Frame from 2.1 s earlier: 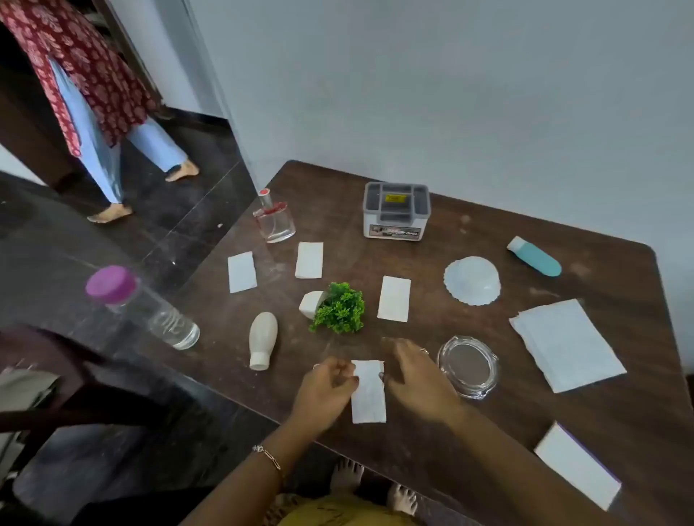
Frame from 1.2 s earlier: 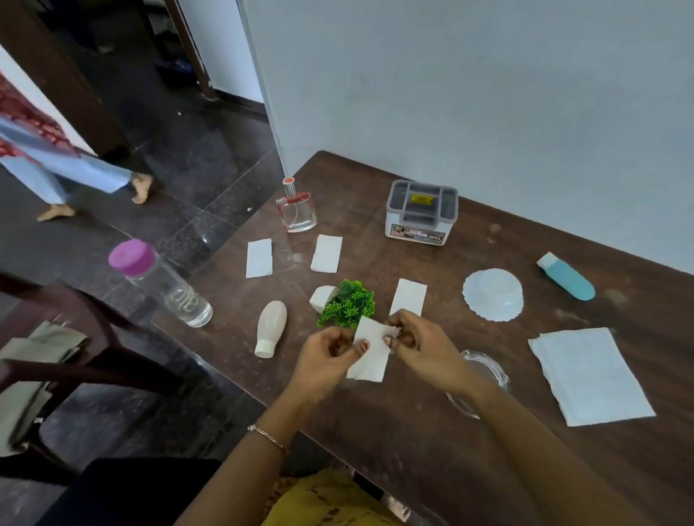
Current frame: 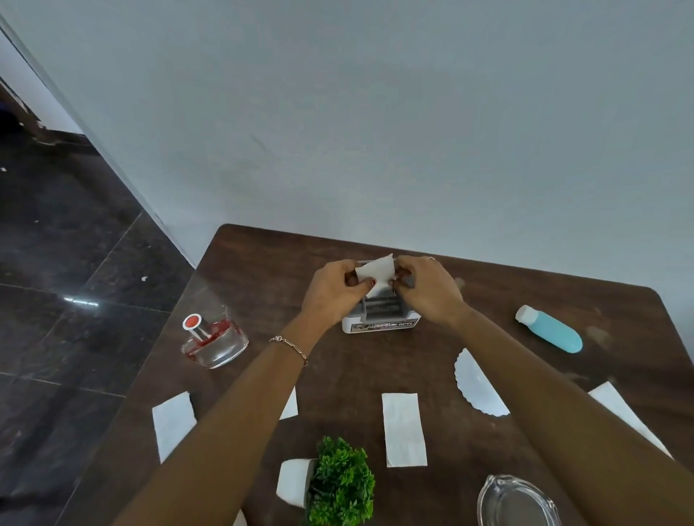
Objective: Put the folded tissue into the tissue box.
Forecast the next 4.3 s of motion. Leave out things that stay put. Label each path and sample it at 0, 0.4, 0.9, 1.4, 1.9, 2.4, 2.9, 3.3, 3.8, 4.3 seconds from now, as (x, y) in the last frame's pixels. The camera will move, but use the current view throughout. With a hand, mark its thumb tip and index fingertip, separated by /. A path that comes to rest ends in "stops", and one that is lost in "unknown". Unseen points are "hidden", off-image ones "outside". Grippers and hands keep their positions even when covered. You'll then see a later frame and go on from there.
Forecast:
small folded white tissue: (403, 429) (403, 429) (403, 429) (405, 434) (402, 441) (409, 336) (389, 282) (382, 279) (386, 288) (383, 286)
left hand: (372, 278)/(370, 267) (375, 281)/(373, 266) (405, 421)/(387, 391) (403, 432)/(379, 385) (400, 426)/(381, 385) (403, 348)/(394, 328) (383, 283)/(372, 274) (374, 273)/(364, 274) (380, 274)/(375, 266) (360, 293)/(349, 272)
right hand: (394, 284)/(386, 275) (395, 295)/(393, 270) (422, 396)/(424, 390) (414, 409)/(415, 407) (417, 412)/(411, 397) (424, 343)/(420, 321) (406, 291)/(400, 278) (397, 286)/(391, 271) (405, 281)/(401, 271) (409, 296)/(406, 275)

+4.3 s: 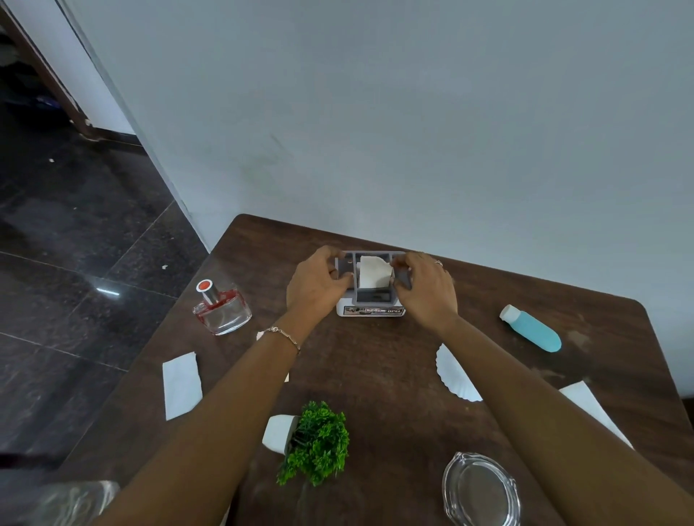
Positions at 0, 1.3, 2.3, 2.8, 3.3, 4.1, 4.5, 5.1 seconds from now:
small folded white tissue: (261, 336) (270, 354) (373, 274) (376, 255) (376, 261) (377, 263) (374, 265) (372, 271)
left hand: (351, 273)/(344, 255) (293, 347)/(284, 343) (378, 264)/(360, 263) (371, 263)/(369, 247) (369, 260)/(368, 246) (368, 266)/(370, 245) (358, 250)/(366, 244) (357, 264)/(366, 258)
right hand: (396, 281)/(395, 263) (308, 359)/(296, 349) (383, 275)/(383, 272) (385, 271)/(386, 265) (387, 264)/(390, 261) (384, 278)/(388, 268) (381, 267)/(387, 261) (384, 274)/(387, 269)

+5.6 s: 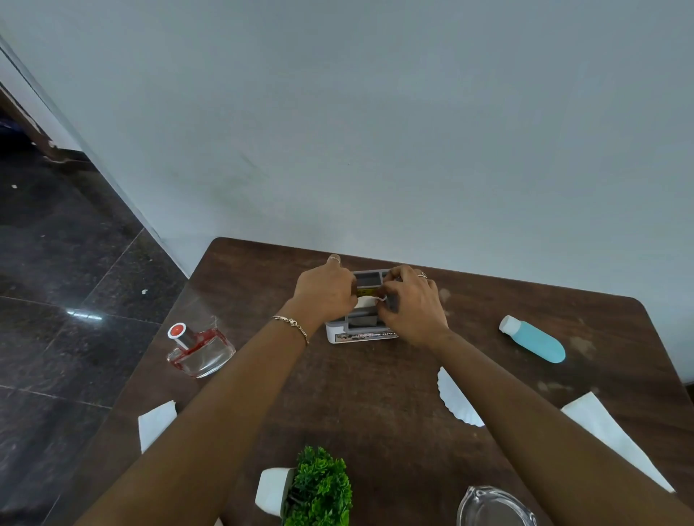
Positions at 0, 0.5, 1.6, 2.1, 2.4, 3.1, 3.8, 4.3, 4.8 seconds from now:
small folded white tissue: (156, 424) (156, 424) (156, 424) (156, 424) (156, 424) (162, 440) (232, 405) (351, 317) (362, 307)
left hand: (356, 290)/(353, 286) (355, 297)/(350, 288) (360, 296)/(363, 285) (346, 293)/(352, 271) (311, 323)/(301, 304) (167, 437)/(127, 443) (223, 406)/(223, 394) (335, 331)/(332, 326) (350, 313)/(342, 309)
right hand: (376, 302)/(379, 297) (378, 307)/(379, 299) (380, 292)/(380, 282) (375, 301)/(386, 268) (361, 341)/(370, 307) (204, 453)/(202, 417) (233, 408)/(233, 391) (360, 328)/(358, 306) (368, 318)/(369, 302)

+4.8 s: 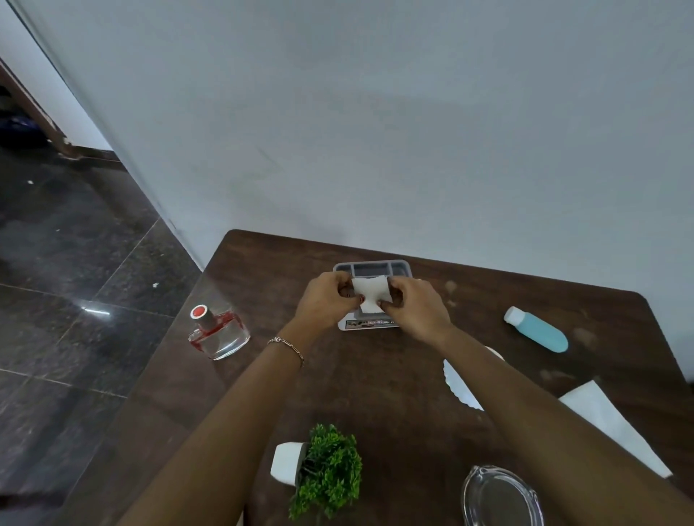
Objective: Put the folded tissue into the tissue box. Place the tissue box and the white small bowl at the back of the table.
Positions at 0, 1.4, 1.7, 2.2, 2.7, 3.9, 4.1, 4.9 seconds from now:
large white tissue: (611, 423) (611, 423) (611, 423) (611, 423) (587, 430) (563, 438) (523, 411) (380, 235)
left hand: (361, 299)/(353, 295) (410, 327)/(406, 313) (507, 433)/(512, 428) outside/(595, 500) (612, 502)/(566, 446) (602, 460)/(598, 449) (556, 436)/(550, 425) (368, 243)/(362, 238)
right hand: (378, 304)/(379, 289) (446, 359)/(449, 329) (554, 449)/(559, 420) outside/(657, 509) (609, 515)/(607, 485) (638, 470)/(609, 453) (580, 454)/(560, 435) (402, 243)/(399, 226)

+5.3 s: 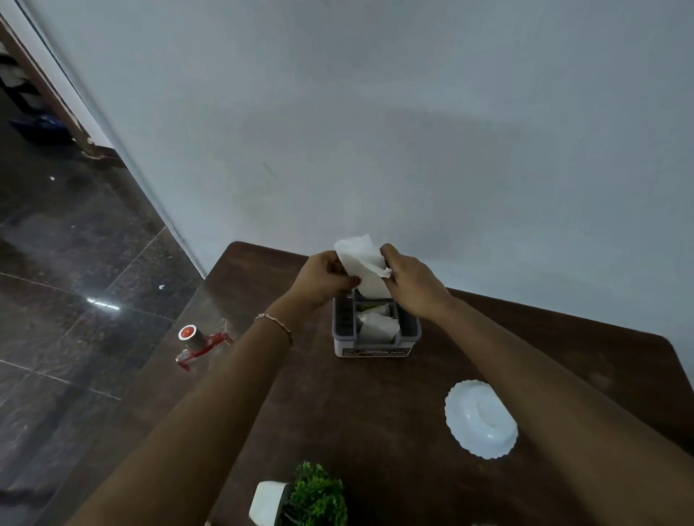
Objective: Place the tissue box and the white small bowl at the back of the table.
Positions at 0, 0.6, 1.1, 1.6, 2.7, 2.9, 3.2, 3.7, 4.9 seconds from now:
small folded white tissue: (377, 329) (377, 329) (377, 329) (377, 329) (394, 292) (393, 288) stops
large white tissue: (364, 264) (372, 267) (373, 277) (375, 283) (404, 243) stops
grey plastic tissue box: (376, 329) (376, 329) (376, 329) (376, 329) (394, 281) stops
small white scalloped bowl: (481, 419) (481, 419) (481, 419) (481, 419) (481, 419) (481, 419) (481, 419) (478, 419) (490, 401)
left hand: (356, 284)/(352, 267) (361, 269)/(356, 258) (363, 283)/(357, 275) (364, 289)/(360, 278) (362, 275)/(363, 278) (362, 273)/(362, 278) (370, 280)/(357, 282) (427, 413)/(417, 405) (461, 395)/(477, 416)
right hand: (383, 273)/(382, 261) (387, 293)/(382, 277) (386, 289)/(388, 271) (389, 290)/(394, 280) (431, 285)/(428, 288) (425, 281)/(426, 289) (425, 284)/(435, 291) (477, 410)/(499, 384) (503, 393)/(519, 377)

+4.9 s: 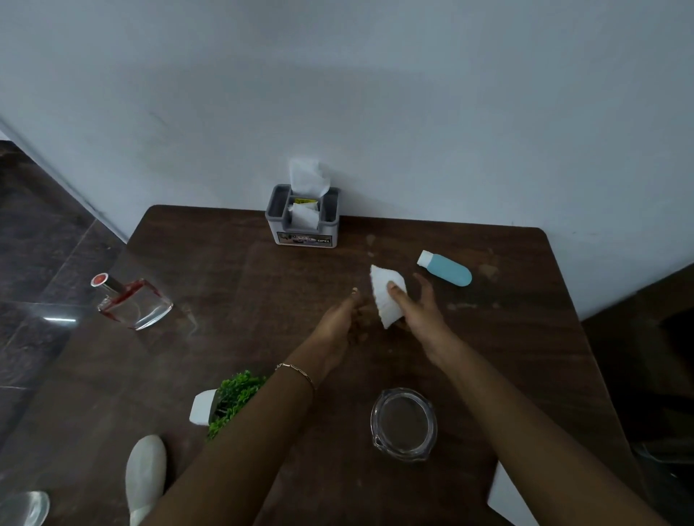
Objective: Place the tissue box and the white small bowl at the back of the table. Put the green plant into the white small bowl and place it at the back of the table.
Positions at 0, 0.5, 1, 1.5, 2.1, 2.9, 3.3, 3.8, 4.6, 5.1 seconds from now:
small white scalloped bowl: (388, 295) (379, 294) (384, 240) (380, 229) (381, 236) stops
green plant in white pot: (228, 401) (228, 401) (228, 401) (228, 401) (228, 401) (234, 409) (249, 398) (266, 339) (383, 208) (383, 219)
left hand: (361, 292)/(375, 307) (360, 306)/(365, 309) (369, 253)/(368, 252) (368, 242)/(365, 241) (375, 295)/(376, 290) (214, 440)/(211, 440) (225, 427)/(218, 377) (277, 382)/(258, 341) (384, 234)/(372, 209) (377, 239)/(367, 213)
right hand: (391, 283)/(413, 273) (412, 280)/(378, 280) (399, 257)/(409, 245) (393, 247)/(403, 233) (432, 289)/(432, 280) (261, 422)/(263, 368) (235, 451)/(255, 363) (267, 350)/(275, 326) (389, 223)/(392, 205) (394, 230)/(393, 212)

